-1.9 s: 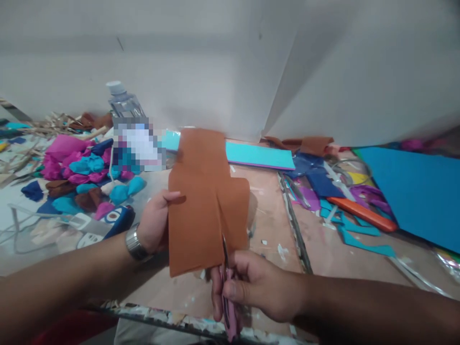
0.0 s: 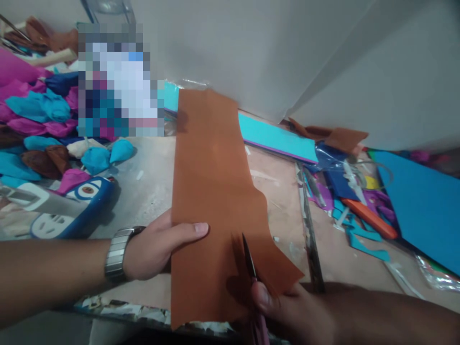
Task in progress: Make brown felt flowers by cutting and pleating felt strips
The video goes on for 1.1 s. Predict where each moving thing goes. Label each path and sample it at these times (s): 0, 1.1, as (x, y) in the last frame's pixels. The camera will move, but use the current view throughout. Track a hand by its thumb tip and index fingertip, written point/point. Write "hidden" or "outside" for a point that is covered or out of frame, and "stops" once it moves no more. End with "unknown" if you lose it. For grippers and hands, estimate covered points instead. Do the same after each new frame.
right hand: (253, 283)/(232, 325) (249, 275)/(238, 310)

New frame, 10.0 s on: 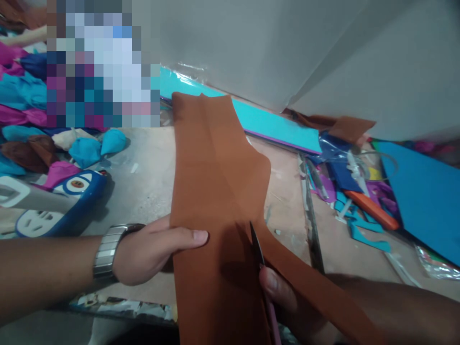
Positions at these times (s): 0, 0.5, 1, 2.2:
left hand: (216, 233)/(236, 232) (216, 230)/(234, 227) (215, 231)/(235, 228) (215, 215)/(234, 220)

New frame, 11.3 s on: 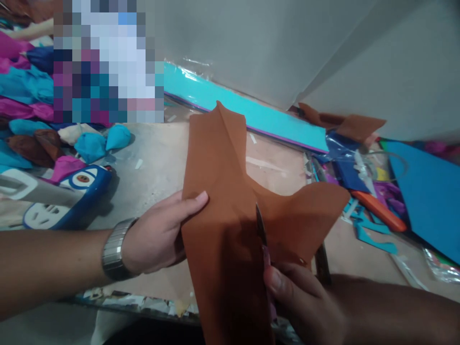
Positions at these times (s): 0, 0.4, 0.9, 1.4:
right hand: (261, 266)/(265, 309) (255, 268)/(263, 306) (255, 263)/(264, 308) (250, 257)/(255, 297)

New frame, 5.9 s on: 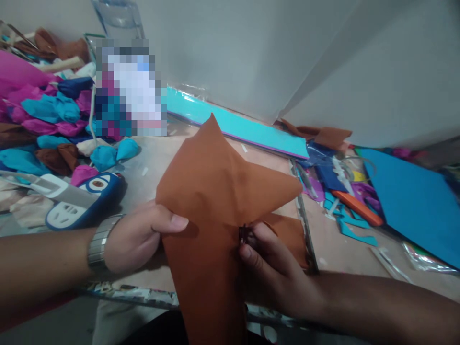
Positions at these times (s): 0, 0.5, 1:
right hand: (242, 250)/(233, 248) (242, 257)/(235, 262) (234, 246)/(239, 254)

